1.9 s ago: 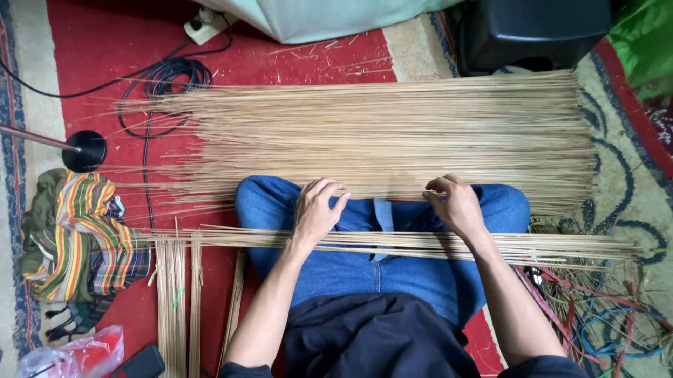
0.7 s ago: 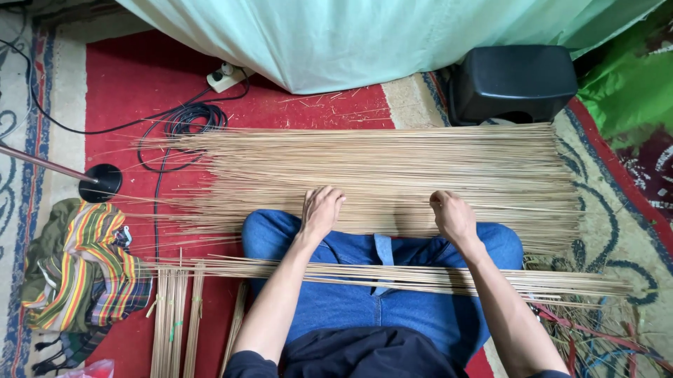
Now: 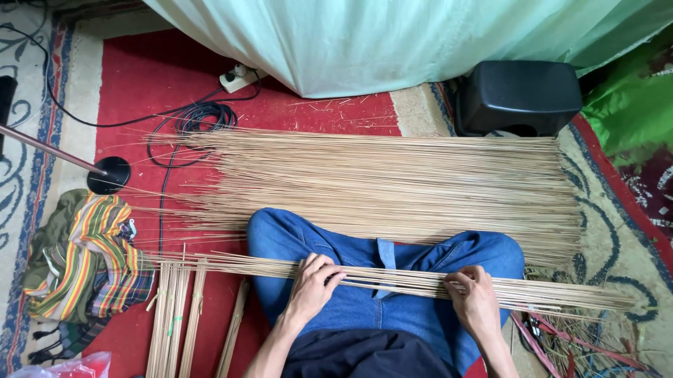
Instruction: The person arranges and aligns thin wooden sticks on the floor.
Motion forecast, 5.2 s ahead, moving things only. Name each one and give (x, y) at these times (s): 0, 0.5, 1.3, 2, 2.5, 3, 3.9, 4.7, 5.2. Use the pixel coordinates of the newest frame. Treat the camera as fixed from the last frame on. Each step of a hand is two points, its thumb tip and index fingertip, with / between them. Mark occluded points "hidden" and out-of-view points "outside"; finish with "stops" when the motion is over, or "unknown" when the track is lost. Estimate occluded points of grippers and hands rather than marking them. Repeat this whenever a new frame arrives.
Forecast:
thin wooden stick: hidden hidden hidden (394, 224) (388, 278) (380, 273) hidden hidden hidden
thin wooden stick: hidden hidden hidden hidden hidden hidden hidden (392, 211) (386, 253)
left hand: (344, 274)/(342, 271) (355, 248)/(349, 246) (345, 226)/(349, 220) (348, 221)/(350, 218) (339, 274)/(339, 271) (312, 265)/(302, 270) (365, 229)/(359, 226) (358, 209)/(353, 212) (328, 247)/(326, 247)
right hand: (446, 286)/(446, 281) (434, 254)/(436, 247) (416, 229)/(414, 231) (443, 232)/(444, 227) (441, 283)/(436, 283) (457, 283)/(448, 280) (421, 233)/(420, 228) (435, 218)/(434, 216) (462, 261)/(458, 258)

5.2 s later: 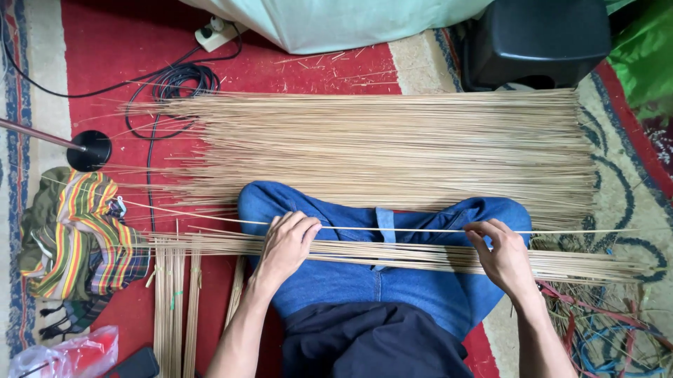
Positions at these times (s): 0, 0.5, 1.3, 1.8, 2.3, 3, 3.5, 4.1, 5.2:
thin wooden stick: (385, 229) (381, 254) (375, 211) (380, 247) (383, 248) hidden hidden hidden hidden
left hand: (321, 226)/(319, 224) (298, 241)/(301, 242) (273, 242)/(272, 235) (319, 245)/(317, 237) (314, 245)/(310, 242) (358, 201)/(357, 185) (354, 190)/(354, 187) (340, 232)/(338, 228) (358, 199)/(356, 192)
right hand: (468, 234)/(464, 230) (473, 254)/(471, 249) (494, 250)/(496, 243) (498, 257)/(497, 250) (466, 256)/(468, 251) (419, 194)/(415, 186) (417, 188)/(419, 188) (452, 243)/(450, 239) (425, 202)/(426, 195)

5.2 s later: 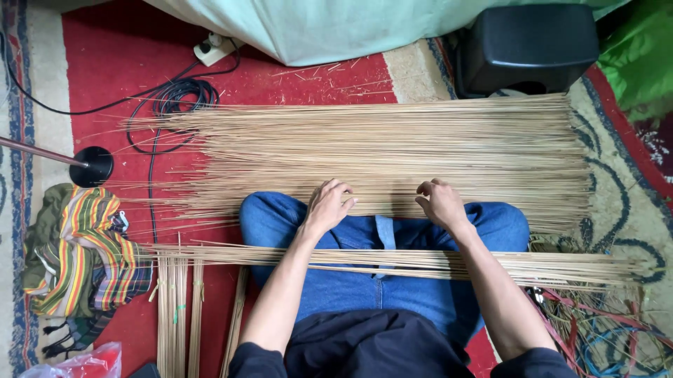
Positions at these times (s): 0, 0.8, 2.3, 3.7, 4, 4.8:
thin wooden stick: hidden (387, 186) (382, 262) hidden hidden hidden
left hand: (353, 200)/(351, 193) (351, 185)/(347, 186) (330, 263)/(327, 260) (337, 198)/(341, 194) (338, 195)/(338, 192) (342, 189)/(337, 187)
right hand: (419, 202)/(419, 195) (426, 191)/(428, 187) (438, 270)/(441, 266) (419, 195)/(417, 192) (418, 192)/(417, 190) (429, 193)/(428, 190)

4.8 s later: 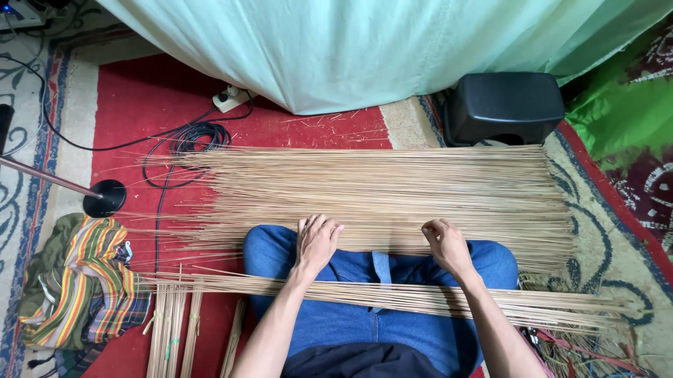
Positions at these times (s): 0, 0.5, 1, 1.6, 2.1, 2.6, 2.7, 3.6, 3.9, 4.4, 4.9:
thin wooden stick: (383, 227) (379, 272) (378, 286) hidden hidden hidden hidden hidden hidden hidden hidden
thin wooden stick: hidden hidden hidden hidden hidden hidden hidden (383, 224) (381, 252) (380, 286) (379, 281)
left hand: (343, 226)/(338, 225) (331, 273)/(326, 267) (329, 282)/(322, 277) (340, 256)/(334, 253) (349, 250)/(344, 234) (347, 247)/(345, 231) (347, 248)/(345, 232) (354, 222)/(350, 222) (345, 252)/(345, 251) (337, 287)/(338, 284) (336, 285)/(335, 280)
right hand: (423, 232)/(423, 230) (427, 281)/(427, 277) (423, 288)/(425, 286) (417, 261)/(420, 259) (406, 242)/(403, 232) (408, 234)/(402, 234) (408, 235)/(403, 237) (416, 232)/(418, 229) (422, 254)/(424, 252) (421, 290)/(422, 289) (418, 292)/(419, 289)

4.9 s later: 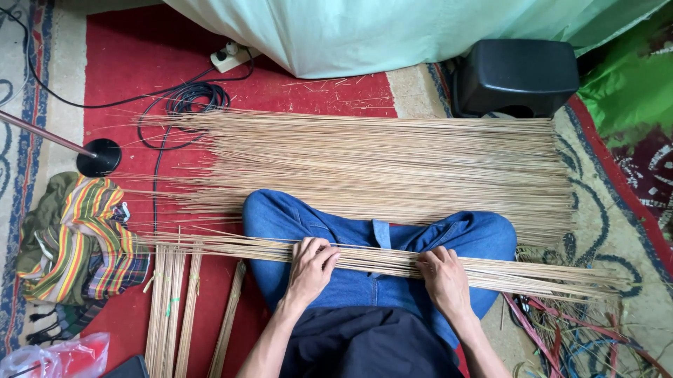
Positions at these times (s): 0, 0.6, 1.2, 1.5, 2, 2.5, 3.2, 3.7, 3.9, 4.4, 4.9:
thin wooden stick: hidden hidden hidden hidden hidden (387, 196) (381, 251) (379, 266) (379, 268) hidden hidden
left hand: (339, 255)/(338, 251) (353, 222)/(355, 216) (353, 220)/(354, 206) (352, 217)/(352, 203) (352, 202)/(351, 203) (356, 194)/(354, 195) (344, 248)/(345, 245) (343, 265)/(339, 261) (344, 266)/(339, 262) (354, 214)/(350, 209) (354, 220)/(357, 205)
right hand: (420, 264)/(421, 261) (411, 223)/(416, 217) (406, 210)/(402, 209) (410, 208)/(404, 207) (409, 208)/(406, 206) (417, 201)/(417, 200) (423, 261)/(420, 256) (413, 277)/(413, 271) (410, 279)/(413, 273) (406, 224)/(409, 216) (409, 209)/(401, 211)

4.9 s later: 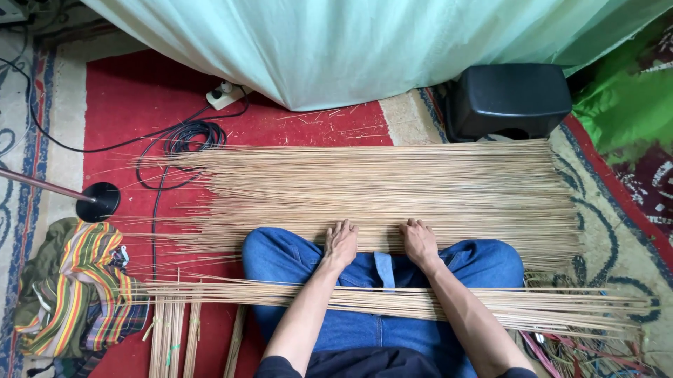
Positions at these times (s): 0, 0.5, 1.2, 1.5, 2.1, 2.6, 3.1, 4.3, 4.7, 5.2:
thin wooden stick: hidden hidden (382, 224) (386, 236) (382, 298) (383, 297) hidden hidden hidden hidden
left hand: (352, 246)/(354, 230) (358, 232)/(354, 229) (358, 224)/(355, 225) (355, 236)/(355, 234) (344, 301)/(340, 296) (344, 298)/(339, 294) (351, 243)/(348, 237) (350, 224)/(346, 228) (350, 223)/(346, 227) (349, 234)/(348, 233)
right hand: (408, 233)/(400, 234) (405, 229)/(402, 231) (412, 227)/(407, 226) (423, 239)/(421, 239) (420, 307)/(417, 301) (420, 305)/(420, 300) (402, 242)/(403, 235) (402, 230)/(404, 228) (402, 229)/(403, 226) (417, 241)/(416, 238)

